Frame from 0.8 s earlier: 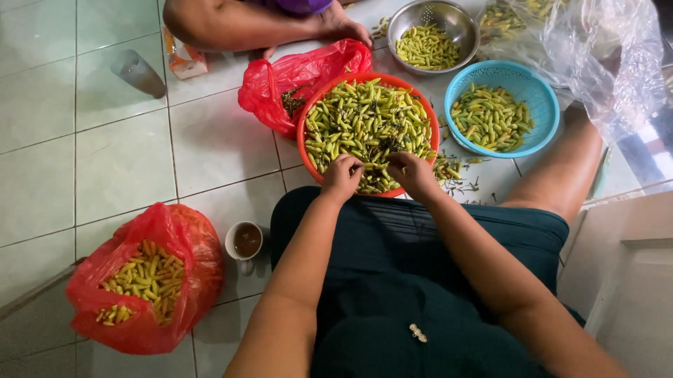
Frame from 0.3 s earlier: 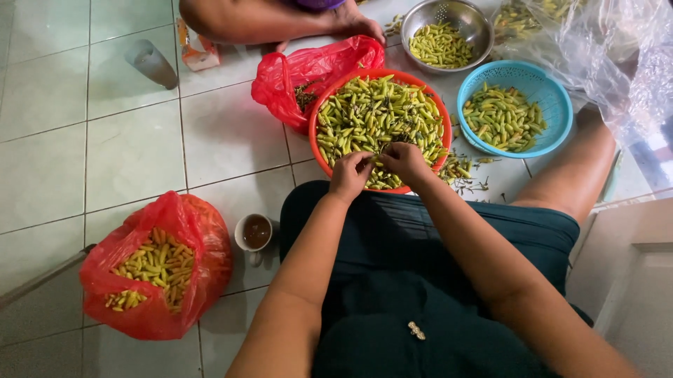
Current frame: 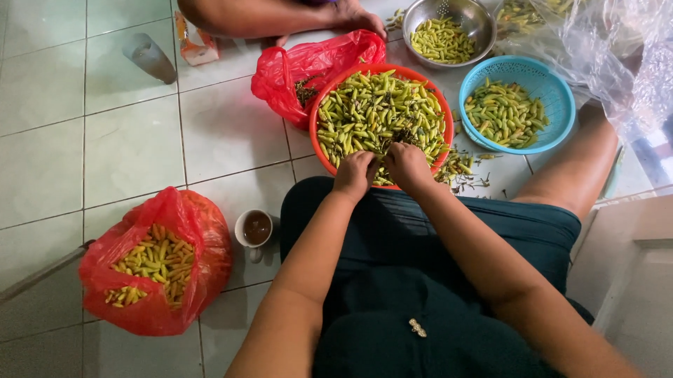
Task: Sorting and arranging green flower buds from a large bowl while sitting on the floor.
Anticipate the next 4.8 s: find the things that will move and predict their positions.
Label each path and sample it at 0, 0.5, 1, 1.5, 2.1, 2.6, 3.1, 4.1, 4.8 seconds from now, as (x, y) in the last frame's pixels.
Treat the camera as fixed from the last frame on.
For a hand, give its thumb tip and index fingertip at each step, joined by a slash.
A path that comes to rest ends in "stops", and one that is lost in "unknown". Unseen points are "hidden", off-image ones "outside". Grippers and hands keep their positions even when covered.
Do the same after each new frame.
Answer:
small handful of green buds: hidden hidden (345, 159) (362, 165) (343, 162) (352, 169) (352, 170) (348, 162) (339, 159)
left hand: (379, 161)/(376, 161) (351, 149)/(350, 150) (347, 153)/(349, 153) (373, 169)/(368, 166) (340, 154)/(344, 152) (342, 141)/(359, 158) (361, 152)/(358, 158) (356, 149)/(349, 152) (334, 151)/(334, 149)
right hand: (385, 158)/(393, 159) (440, 159)/(439, 153) (375, 173)/(378, 172) (373, 164)/(380, 165) (390, 174)/(390, 170) (372, 156)/(374, 152) (372, 158)/(374, 154) (362, 158)/(366, 157) (371, 180)/(380, 182)

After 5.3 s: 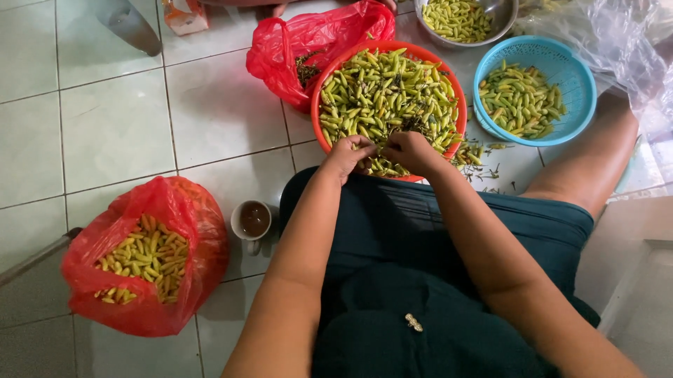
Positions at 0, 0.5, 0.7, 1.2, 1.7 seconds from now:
right hand: (386, 155)/(388, 155) (426, 149)/(435, 149) (441, 159)/(444, 149) (386, 166)/(390, 163) (379, 140)/(386, 146)

